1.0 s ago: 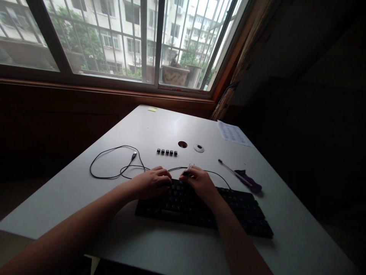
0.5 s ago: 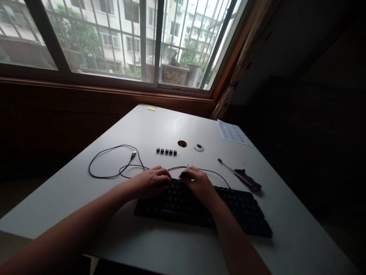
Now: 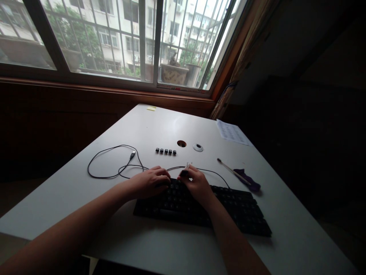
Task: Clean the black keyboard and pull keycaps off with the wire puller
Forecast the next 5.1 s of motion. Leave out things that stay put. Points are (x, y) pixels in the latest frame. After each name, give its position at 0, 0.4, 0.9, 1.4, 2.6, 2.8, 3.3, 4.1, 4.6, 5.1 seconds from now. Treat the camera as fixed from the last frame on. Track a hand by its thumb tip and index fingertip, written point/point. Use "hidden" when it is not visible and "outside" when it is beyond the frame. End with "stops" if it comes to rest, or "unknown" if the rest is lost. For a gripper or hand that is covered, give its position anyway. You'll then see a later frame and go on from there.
wire keycap puller: (185, 173) (181, 175) (184, 174) (185, 175) (183, 181) (185, 178) (186, 174) (183, 176) (186, 174) (192, 168)
left hand: (167, 188)/(172, 185) (167, 188)/(172, 185) (167, 188)/(171, 185) (167, 188)/(177, 182) (166, 188)/(178, 183) (166, 188)/(179, 183) (167, 189)/(181, 182) (167, 189)/(181, 182) (167, 189)/(180, 183) (168, 188)/(177, 183)

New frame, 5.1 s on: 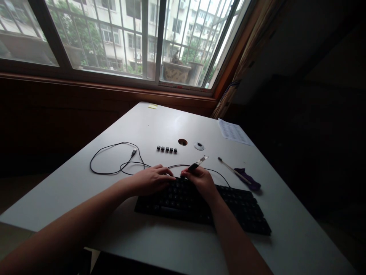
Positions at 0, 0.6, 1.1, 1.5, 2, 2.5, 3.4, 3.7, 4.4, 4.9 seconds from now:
wire keycap puller: (193, 167) (191, 168) (188, 167) (187, 168) (188, 167) (199, 162) (189, 171) (186, 175) (191, 171) (190, 172)
left hand: (168, 185)/(178, 181) (173, 178)/(174, 174) (173, 179)/(173, 174) (174, 184)/(172, 177) (172, 185)/(173, 177) (172, 178)/(172, 172) (170, 178)/(170, 166) (170, 178)/(170, 168) (171, 174)/(170, 174) (172, 177)/(173, 176)
right hand: (183, 173)/(183, 173) (178, 174)/(181, 172) (179, 172)/(179, 172) (179, 173)/(179, 175) (181, 172)/(181, 173) (194, 163)/(190, 169) (178, 176)/(178, 171) (175, 177)/(174, 172) (178, 176)/(178, 174) (177, 177)/(177, 176)

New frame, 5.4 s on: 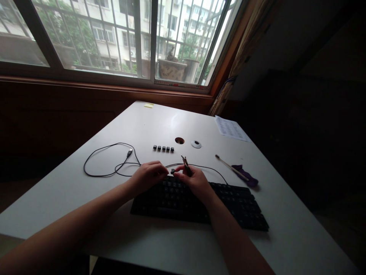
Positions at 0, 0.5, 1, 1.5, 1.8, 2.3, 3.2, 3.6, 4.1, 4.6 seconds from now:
wire keycap puller: (188, 169) (190, 148) (183, 146) (183, 146) (184, 147) (182, 147) (185, 147) (198, 140) (213, 158) (211, 162)
black keycap: (173, 171) (184, 153) (179, 150) stops
right hand: (176, 174)/(177, 172) (186, 154)/(187, 154) (181, 151)/(181, 149) (179, 152)/(180, 147) (180, 152)/(180, 150) (179, 152)/(179, 150) (180, 153)/(181, 150) (192, 141)/(189, 146) (207, 156)/(200, 164) (209, 162)/(205, 164)

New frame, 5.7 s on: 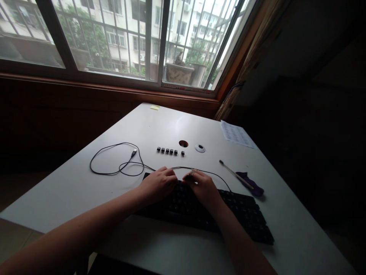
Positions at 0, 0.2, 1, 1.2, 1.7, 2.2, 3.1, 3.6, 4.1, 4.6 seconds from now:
left hand: (174, 183)/(177, 185) (174, 184)/(176, 184) (174, 185)/(183, 183) (174, 185)/(184, 182) (176, 186)/(186, 181) (177, 186)/(186, 182) (178, 186)/(187, 181) (179, 185)/(185, 182) stops

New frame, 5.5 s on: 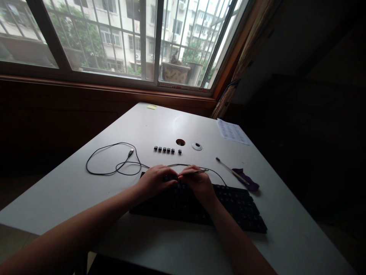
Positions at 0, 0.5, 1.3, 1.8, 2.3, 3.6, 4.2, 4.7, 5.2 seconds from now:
wire keycap puller: (188, 173) (191, 174) (189, 172) (192, 171) (191, 172) (197, 169) (191, 177) (185, 180) (184, 180)
black keycap: hidden hidden (177, 179) (177, 179) (178, 180) (172, 173) (174, 177) stops
left hand: (176, 182)/(177, 178) (172, 182)/(174, 179) (176, 182)/(176, 179) (174, 184)/(179, 179) (175, 183)/(174, 180) (173, 176)/(173, 171) (171, 179)/(174, 162) (172, 182)/(175, 169) (172, 181)/(175, 171)
right hand: (180, 178)/(181, 177) (181, 178)/(181, 178) (180, 179)/(180, 177) (183, 178)/(183, 175) (183, 180)/(182, 177) (190, 174)/(189, 174) (183, 179)/(179, 175) (175, 184)/(175, 178) (176, 184)/(175, 178)

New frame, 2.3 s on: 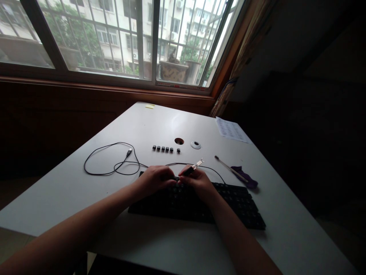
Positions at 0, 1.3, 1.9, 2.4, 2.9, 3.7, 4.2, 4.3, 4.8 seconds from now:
wire keycap puller: (189, 170) (195, 168) (189, 175) (184, 178) (182, 178) (183, 179) (197, 153) (194, 149) (188, 146)
black keycap: (177, 179) (170, 172) (173, 176) (173, 176) (172, 177) (172, 177) (190, 156) (188, 153) (184, 151)
left hand: (174, 182)/(173, 179) (171, 175)/(171, 170) (170, 178)/(172, 161) (170, 180)/(174, 167) (171, 180)/(173, 170) (171, 180)/(175, 167) (170, 177)/(175, 176) (170, 178)/(175, 177) (170, 180)/(175, 180)
right hand: (181, 179)/(181, 176) (189, 173)/(187, 173) (181, 177)/(177, 173) (174, 183)/(174, 176) (174, 182)/(174, 177) (175, 181)/(173, 177) (190, 158)/(190, 156) (189, 155)/(189, 153) (185, 152)/(184, 150)

